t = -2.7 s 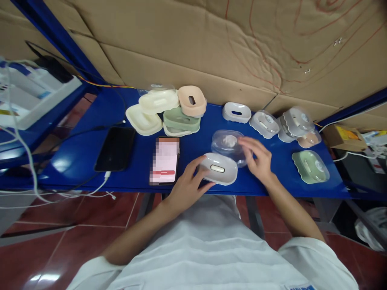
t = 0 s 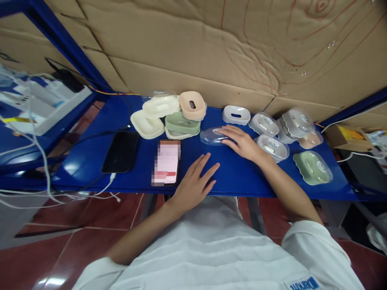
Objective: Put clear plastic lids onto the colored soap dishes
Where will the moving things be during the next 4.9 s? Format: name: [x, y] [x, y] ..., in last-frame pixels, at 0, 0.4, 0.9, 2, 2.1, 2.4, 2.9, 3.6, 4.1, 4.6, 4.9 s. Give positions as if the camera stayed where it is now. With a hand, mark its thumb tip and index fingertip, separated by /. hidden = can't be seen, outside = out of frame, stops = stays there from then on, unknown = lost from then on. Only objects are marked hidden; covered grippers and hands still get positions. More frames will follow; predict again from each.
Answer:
clear plastic lid: [215, 135] [213, 144] [210, 141] [210, 168] [208, 163] [199, 153] [199, 153] [199, 153] [199, 152] [232, 157] [224, 172]
cream soap dish tray: [161, 106] [161, 106] [161, 106] [176, 127] [222, 145] [234, 171] [228, 175] [225, 190] hidden hidden hidden
grey soap dish: [236, 115] [236, 115] [236, 115] [236, 115] [236, 115] [236, 115] [234, 127] [227, 176] [226, 182] [222, 176] [222, 174]
left hand: [212, 180]/[219, 165] [218, 162]/[214, 140] [209, 148]/[208, 137] [210, 181]/[218, 173] [209, 179]/[217, 168] [213, 180]/[225, 167] [220, 189]/[224, 179] [217, 189]/[220, 186] [218, 196]/[217, 192] [213, 188]/[217, 174] [214, 187]/[217, 166]
right hand: [222, 143]/[215, 133] [220, 159]/[211, 151] [224, 139]/[223, 122] [190, 141]/[185, 134] [230, 164]/[225, 156] [246, 184]/[238, 175] [237, 135]/[234, 132] [233, 194]/[223, 186] [218, 162]/[209, 155] [240, 172]/[235, 155] [231, 189]/[224, 175]

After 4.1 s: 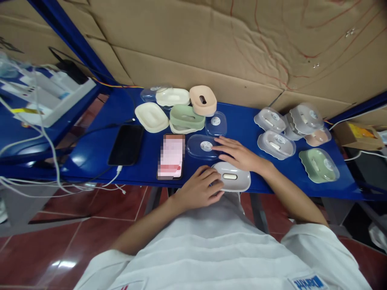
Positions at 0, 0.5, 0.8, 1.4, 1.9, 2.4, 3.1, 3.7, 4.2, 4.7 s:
clear plastic lid: [204, 147] [237, 152] [229, 166] [242, 129] [246, 118] stops
clear plastic lid: [216, 124] [216, 124] [216, 124] [216, 124] [220, 161] [222, 174] [225, 174] [229, 158] [226, 152] [224, 132]
grey soap dish: [231, 176] [228, 170] [227, 169] [241, 133] [244, 121] stops
cream soap dish tray: [152, 118] [152, 118] [152, 118] [152, 118] [152, 118] [148, 115] [230, 152] [227, 160] [225, 162] [228, 161]
left hand: [222, 190]/[222, 186] [218, 182]/[222, 168] [219, 181]/[222, 161] [218, 178]/[222, 162] [214, 176]/[223, 162] [219, 181]/[224, 168] [218, 187]/[219, 174] [221, 174]/[220, 166] [210, 150]/[216, 146] [209, 156]/[221, 144]
right hand: [222, 157]/[213, 150] [245, 167]/[241, 150] [236, 184]/[229, 170] [242, 141]/[247, 126] [215, 147]/[214, 148] [151, 126]/[154, 125] [246, 167]/[238, 164] [241, 169]/[240, 150] [235, 174]/[243, 145] [217, 122]/[209, 110]

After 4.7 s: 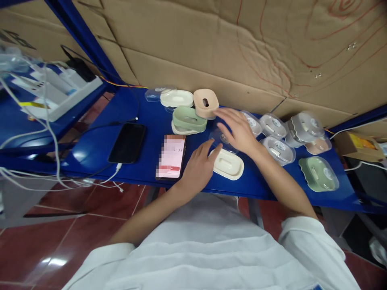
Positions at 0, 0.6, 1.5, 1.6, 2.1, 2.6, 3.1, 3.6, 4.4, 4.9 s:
clear plastic lid: [224, 135] [224, 135] [226, 134] [227, 138] [219, 166] [222, 165] [251, 111] [254, 112] stops
cream soap dish tray: [227, 164] [222, 175] hidden hidden hidden hidden hidden hidden hidden hidden
peach soap dish: [206, 103] [222, 155] [221, 169] [220, 168] [219, 168] [221, 167] [250, 115] stops
green soap dish: [189, 119] [189, 119] [189, 119] [189, 119] [189, 119] [189, 119] [189, 119] [189, 118] [238, 148] [247, 152]
cream soap dish tray: [186, 131] [186, 131] [186, 131] [186, 131] [186, 131] [186, 131] [186, 131] [186, 131] [193, 128] [212, 165]
left hand: [209, 158]/[221, 147] [214, 181]/[220, 167] [213, 181]/[216, 176] [214, 181]/[215, 176] [215, 183]/[213, 160] [214, 181]/[214, 162] [211, 179]/[216, 169] [212, 180]/[216, 173] [208, 179]/[217, 169] [209, 179]/[218, 170]
right hand: [218, 126]/[211, 113] [239, 175]/[230, 164] [221, 138]/[224, 125] [223, 145]/[224, 130] [220, 183]/[215, 167] [223, 182]/[219, 166] [247, 120]/[252, 108] [194, 129]/[189, 121] [203, 146]/[197, 134] [250, 170]/[247, 159]

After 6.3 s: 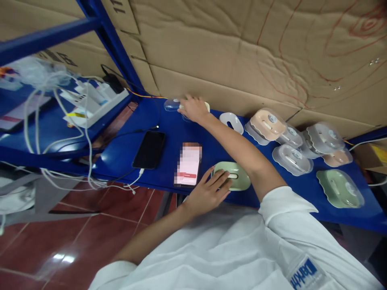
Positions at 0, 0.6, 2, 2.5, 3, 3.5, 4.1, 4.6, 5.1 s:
green soap dish: [232, 176] [233, 175] [301, 153] stops
clear plastic lid: [174, 105] [234, 170] [303, 150] stops
grey soap dish: [231, 124] [231, 124] [231, 124] [229, 141] [227, 150] [227, 150] [227, 150] [227, 151] [232, 176]
cream soap dish tray: [200, 107] [200, 107] [200, 107] [200, 107] [205, 104] [232, 184] [230, 181] [232, 179] [235, 189]
clear plastic lid: [190, 118] [190, 118] [190, 118] [190, 118] [190, 118] [190, 118] [197, 116] [224, 132] [224, 132]
left hand: [228, 192]/[231, 182] [228, 188]/[229, 169] [228, 190]/[234, 180] [226, 189]/[235, 180] [226, 190]/[235, 179] [232, 200]/[239, 188] [230, 195]/[232, 188] [229, 193]/[233, 185] [228, 191]/[234, 185]
right hand: [179, 111]/[178, 100] [245, 186]/[244, 169] [292, 161]/[307, 143] [233, 144]/[232, 144] [213, 117]/[211, 115] [248, 200]/[242, 194] [201, 126]/[198, 113] [237, 166]/[232, 158] [243, 199]/[235, 189]

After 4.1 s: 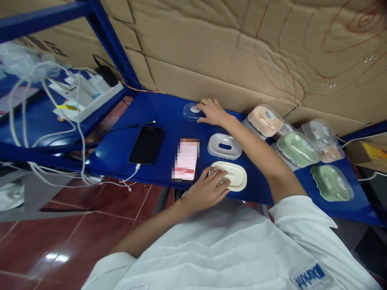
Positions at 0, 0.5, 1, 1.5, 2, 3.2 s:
grey soap dish: [224, 147] [225, 147] [230, 172] stops
cream soap dish tray: [229, 176] [230, 174] [233, 184] hidden hidden hidden
clear plastic lid: [196, 112] [223, 128] [223, 128] [222, 128] [233, 169] [234, 169]
left hand: [228, 190]/[230, 183] [228, 188]/[231, 181] [226, 186]/[232, 180] [225, 186]/[233, 181] [228, 186]/[232, 173] [228, 185]/[233, 169]
right hand: [200, 122]/[196, 109] [235, 162]/[231, 154] [241, 194]/[233, 184] [224, 139]/[220, 125] [241, 189]/[239, 173] [242, 187]/[240, 177]

